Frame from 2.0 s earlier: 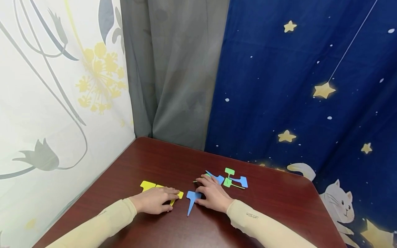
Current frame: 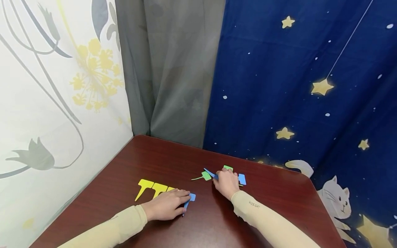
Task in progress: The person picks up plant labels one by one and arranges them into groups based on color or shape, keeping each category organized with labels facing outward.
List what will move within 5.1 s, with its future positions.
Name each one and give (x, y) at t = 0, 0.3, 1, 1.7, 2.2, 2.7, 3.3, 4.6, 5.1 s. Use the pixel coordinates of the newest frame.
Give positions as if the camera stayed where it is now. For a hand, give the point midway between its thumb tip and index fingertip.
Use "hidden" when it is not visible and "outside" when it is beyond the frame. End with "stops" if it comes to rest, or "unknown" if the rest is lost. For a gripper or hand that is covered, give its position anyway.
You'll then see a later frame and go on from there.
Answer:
blue T-shaped plant label: (213, 176) (214, 175) (219, 176) (219, 179) (218, 179) (213, 183) (212, 183) (214, 190) (214, 192)
right hand: (211, 178) (211, 180) (216, 179) (215, 178) (212, 179) (208, 181) (208, 185) (211, 187) (213, 189)

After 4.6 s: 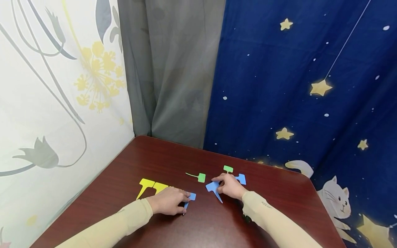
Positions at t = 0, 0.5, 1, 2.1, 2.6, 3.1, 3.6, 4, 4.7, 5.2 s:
blue T-shaped plant label: (214, 189) (214, 191) (211, 191) (207, 199) (203, 200) (202, 201) (207, 201) stops
right hand: (211, 186) (213, 188) (210, 190) (206, 198) (202, 199) (201, 200) (209, 192) (227, 179) (238, 181) (242, 180)

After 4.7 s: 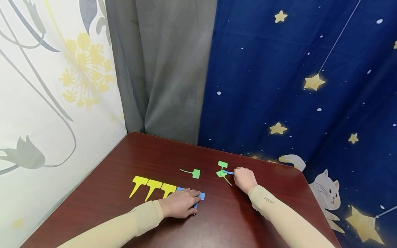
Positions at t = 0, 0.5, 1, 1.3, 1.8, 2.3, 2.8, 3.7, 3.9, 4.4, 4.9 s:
blue T-shaped plant label: (232, 173) (236, 173) (237, 173) (238, 172) (237, 170) (238, 174) (239, 175) (238, 177) (236, 181) (228, 189) (219, 199)
right hand: (232, 177) (236, 175) (235, 173) (232, 172) (232, 174) (234, 173) (237, 175) (236, 176) (234, 180) (226, 188) (217, 198)

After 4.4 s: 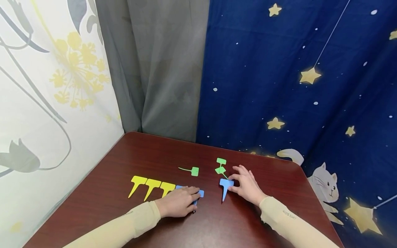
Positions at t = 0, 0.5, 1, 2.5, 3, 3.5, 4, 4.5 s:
blue T-shaped plant label: (226, 186) (217, 196) (211, 198) stops
left hand: (196, 202) (195, 204) (195, 204) (179, 197) stops
right hand: (225, 185) (216, 196) (209, 198) (191, 171) (188, 173) (191, 172) stops

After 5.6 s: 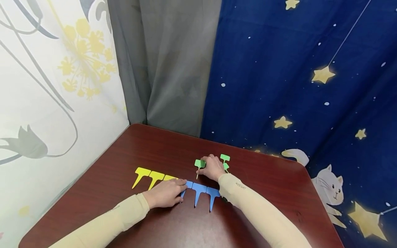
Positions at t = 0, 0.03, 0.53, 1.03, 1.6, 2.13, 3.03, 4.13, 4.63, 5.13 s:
green thin-stemmed plant label: (200, 165) (200, 165) (200, 167) (204, 167) (211, 173) (217, 180) (228, 194) stops
left hand: (181, 194) (181, 194) (181, 194) (181, 194) (182, 192) (181, 193) (201, 196) (212, 200) stops
right hand: (195, 167) (195, 166) (197, 166) (201, 166) (208, 173) (214, 180) (224, 193) (226, 185) (227, 169) (226, 172)

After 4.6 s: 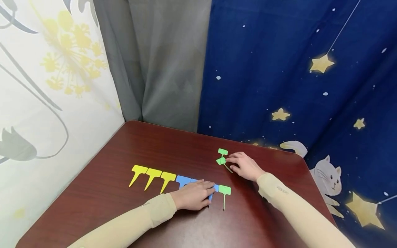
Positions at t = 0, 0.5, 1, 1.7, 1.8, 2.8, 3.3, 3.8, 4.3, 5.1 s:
green thin-stemmed plant label: (222, 162) (223, 163) (225, 167) (226, 167) (225, 167) (226, 167) (228, 169) (230, 171) (237, 176) (239, 192)
left hand: (210, 197) (210, 197) (210, 198) (210, 198) (210, 198) (210, 198) (210, 198) (210, 198) (216, 196) (221, 202)
right hand: (225, 165) (224, 167) (225, 170) (223, 167) (223, 168) (224, 167) (227, 169) (230, 171) (236, 177) (238, 193)

